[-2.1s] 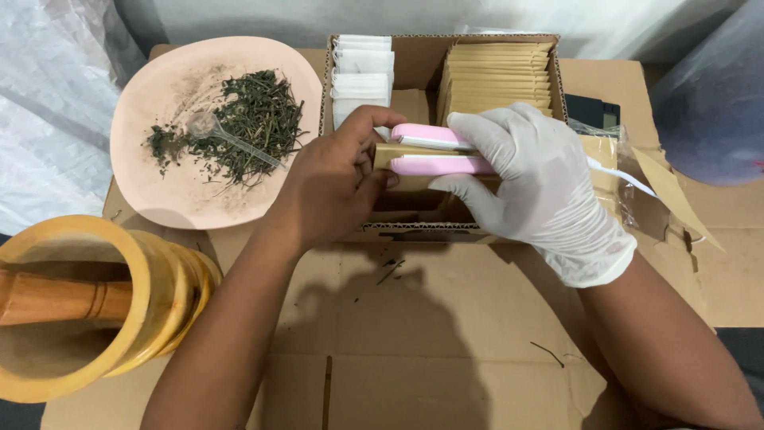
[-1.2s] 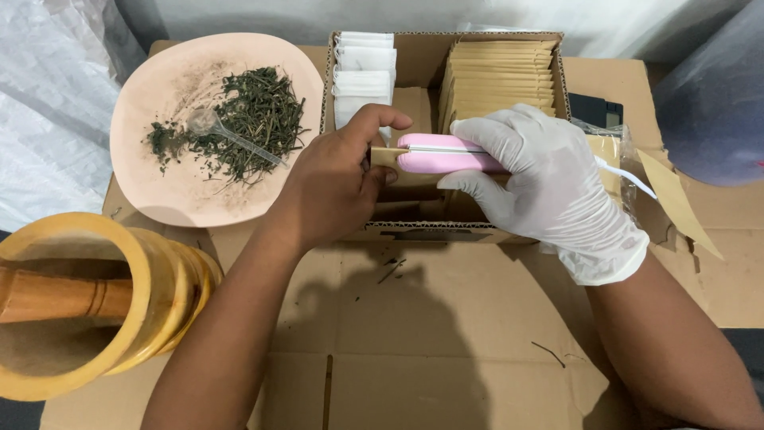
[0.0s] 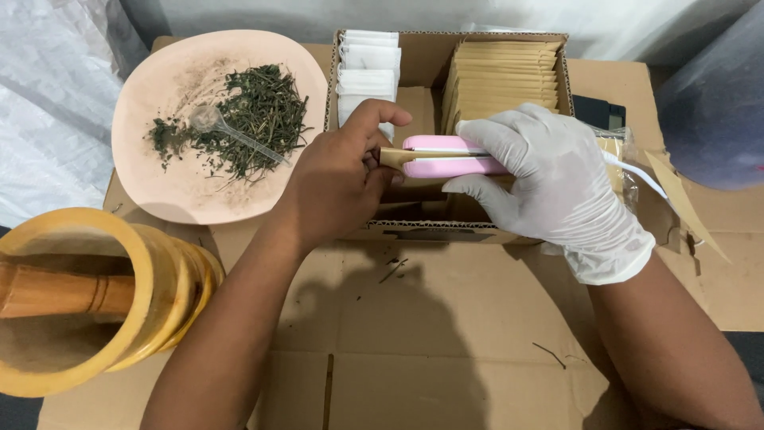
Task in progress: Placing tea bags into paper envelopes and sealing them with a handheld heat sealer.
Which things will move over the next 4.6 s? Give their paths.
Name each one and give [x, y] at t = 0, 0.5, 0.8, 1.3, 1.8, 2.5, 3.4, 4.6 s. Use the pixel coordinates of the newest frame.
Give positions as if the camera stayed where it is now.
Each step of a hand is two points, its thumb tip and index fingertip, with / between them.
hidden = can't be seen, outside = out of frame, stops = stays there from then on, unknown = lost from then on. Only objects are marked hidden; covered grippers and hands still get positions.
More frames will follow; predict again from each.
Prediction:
pink handheld heat sealer: [466, 156] [464, 156] [462, 159] [455, 159] [450, 156] [451, 158] [450, 163] [454, 164]
left hand: [388, 170]/[405, 127] [381, 171]/[405, 142] [428, 199]/[417, 135] [419, 176]/[418, 152] [408, 167]/[408, 155] [414, 162]/[397, 153] [421, 174]/[405, 158] [382, 176]/[403, 131]
right hand: [453, 174]/[466, 131] [445, 175]/[461, 129] [443, 176]/[460, 134] [442, 175]/[469, 145] [443, 167]/[467, 154] [444, 170]/[471, 160] [443, 174]/[479, 170] [444, 173]/[471, 159]

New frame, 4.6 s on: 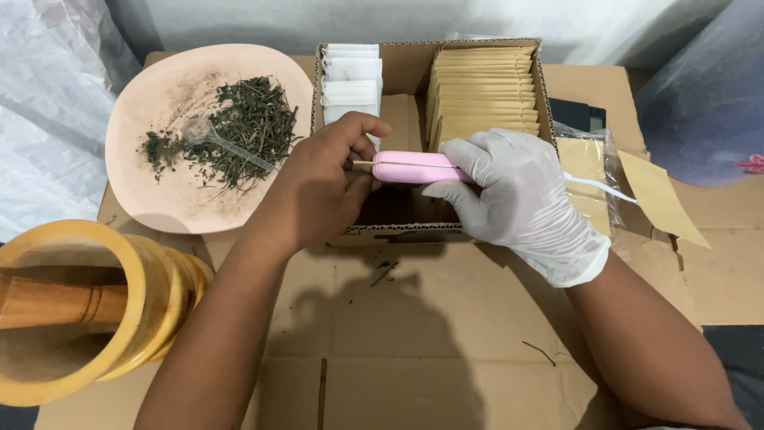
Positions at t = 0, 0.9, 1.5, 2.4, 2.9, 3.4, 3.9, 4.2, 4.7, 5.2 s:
pink handheld heat sealer: [437, 168] [447, 163] [446, 155] [438, 160] [435, 166] [428, 168] [425, 170] stops
brown paper envelope: [396, 168] [405, 165] [408, 166] [406, 167] [402, 182] [400, 187] [407, 189] stops
left hand: [368, 181]/[387, 138] [375, 179]/[379, 167] [391, 195]/[392, 182] [396, 195]/[396, 180] [401, 202]/[387, 155] [404, 186]/[403, 167] [417, 197]/[388, 127] [420, 193]/[411, 124] [423, 222]/[396, 213] [421, 211]/[380, 218]
right hand: [427, 177]/[453, 164] [440, 172]/[457, 158] [452, 177]/[450, 114] [440, 178]/[444, 139] [433, 183]/[440, 141] [425, 192]/[439, 142] [430, 179]/[453, 157] stops

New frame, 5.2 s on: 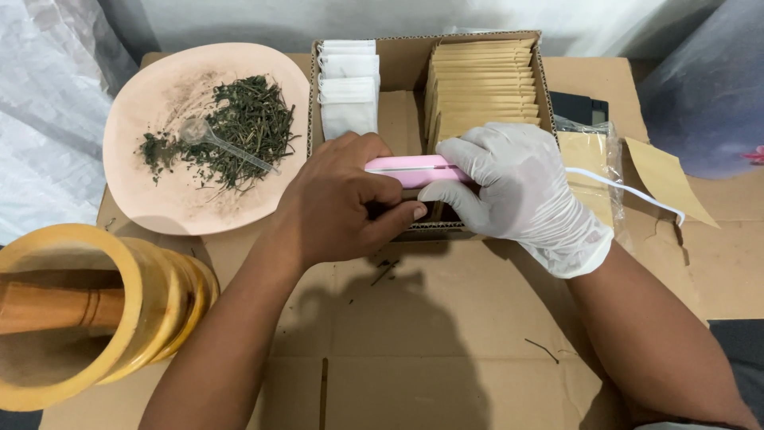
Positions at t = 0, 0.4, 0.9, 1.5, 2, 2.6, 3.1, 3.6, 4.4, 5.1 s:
brown paper envelope: [407, 192] [406, 192] [406, 192] [407, 192] [406, 193] [404, 193] [404, 194] [405, 194] [404, 194] [401, 173]
left hand: [419, 208]/[377, 217] [418, 209]/[379, 218] [421, 208]/[377, 217] [421, 209]/[380, 216] [395, 212]/[375, 208] [400, 194]/[385, 136] [394, 194]/[391, 148] [386, 191]/[393, 156] [384, 191]/[392, 164] [381, 190]/[378, 126]
right hand: [428, 176]/[447, 155] [427, 175]/[445, 153] [426, 176]/[445, 153] [425, 176]/[446, 153] [428, 176]/[445, 153] [420, 181]/[444, 152] [422, 179]/[445, 152] [421, 180]/[444, 153] [421, 179]/[443, 153] [439, 180]/[449, 130]

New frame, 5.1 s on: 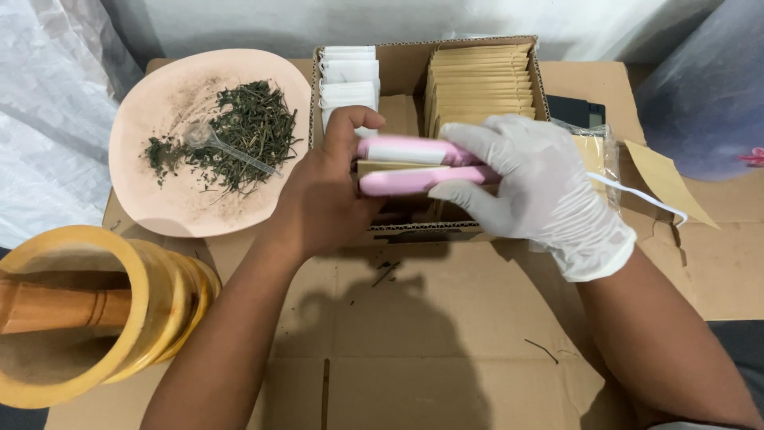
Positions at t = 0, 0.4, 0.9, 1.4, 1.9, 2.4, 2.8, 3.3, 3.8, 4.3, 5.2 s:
pink handheld heat sealer: [430, 165] [471, 193] [437, 305] [451, 300] stops
brown paper envelope: [400, 176] [401, 181] [398, 186] [392, 175] [389, 158] [458, 180] [483, 194] [485, 204] [483, 206] [478, 206] [471, 204]
left hand: [381, 192]/[378, 130] [383, 188]/[384, 142] [395, 182]/[387, 183] [383, 156]/[382, 176] [368, 134]/[377, 151] [407, 174]/[418, 127] [432, 198]/[434, 162] [446, 239]/[447, 186] [439, 240]/[447, 184] [445, 245]/[448, 201] [439, 248]/[438, 204]
right hand: [437, 182]/[447, 133] [495, 235]/[460, 147] [464, 325]/[470, 305] [436, 202]/[430, 184] [430, 177]/[421, 170] [493, 165]/[464, 147] [507, 167]/[483, 170] [518, 186]/[506, 177] [501, 199]/[500, 195] [499, 203]/[495, 198] [484, 208]/[484, 168]

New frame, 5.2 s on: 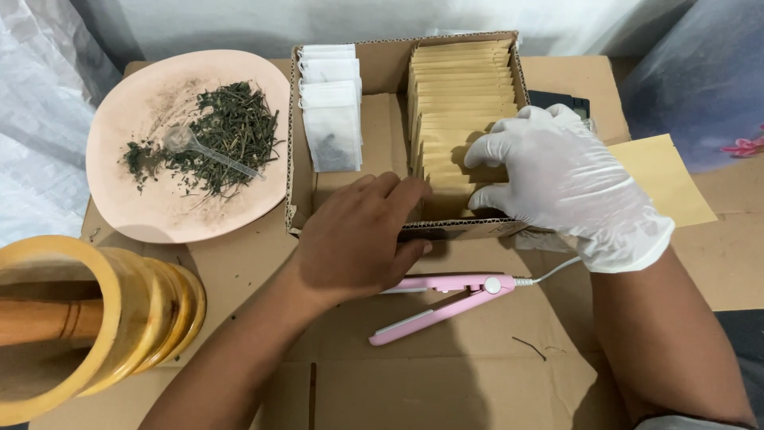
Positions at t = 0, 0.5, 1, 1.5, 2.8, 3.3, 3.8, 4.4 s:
brown paper envelope: [457, 202] [456, 200] [456, 200] [455, 200] [456, 192] [453, 179] [455, 186] [459, 166]
left hand: [425, 248]/[423, 203] [426, 251]/[428, 180] [423, 253]/[443, 171] [431, 253]/[427, 192] [436, 252]/[439, 182] [440, 247]/[428, 226] [422, 260]/[444, 193] [421, 269]/[439, 186]
right hand: [470, 206]/[470, 165] [472, 188]/[478, 175] [495, 189]/[484, 188] [469, 195]/[481, 193] [471, 205]/[466, 160] [464, 193]/[471, 129] [487, 191]/[474, 128] [497, 152]/[482, 114]

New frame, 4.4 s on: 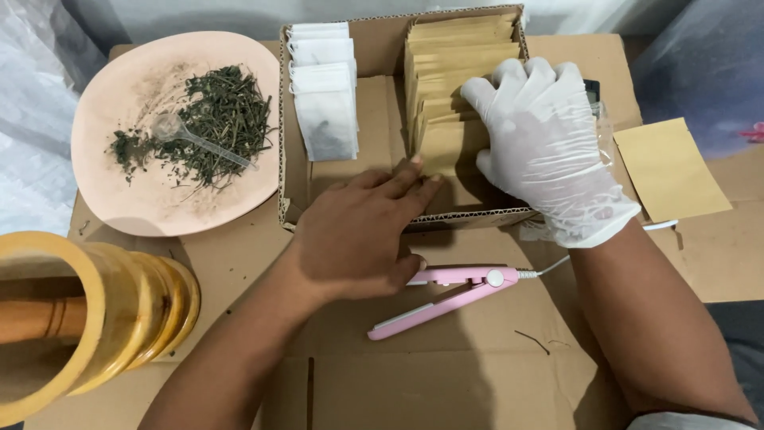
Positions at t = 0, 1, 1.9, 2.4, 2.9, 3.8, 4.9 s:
brown paper envelope: [461, 155] [466, 168] [470, 169] [466, 167] [470, 170] stops
left hand: [421, 264]/[440, 177] [445, 241]/[414, 131] [443, 208]/[423, 122] [448, 214]/[425, 115] [449, 213]/[422, 114] [452, 209]/[432, 119] [423, 157]/[426, 133]
right hand: [501, 140]/[486, 100] [495, 160]/[486, 101] [462, 180]/[467, 75] [459, 180]/[460, 52] [469, 200]/[455, 69] [487, 192]/[468, 70] [488, 185]/[473, 85]

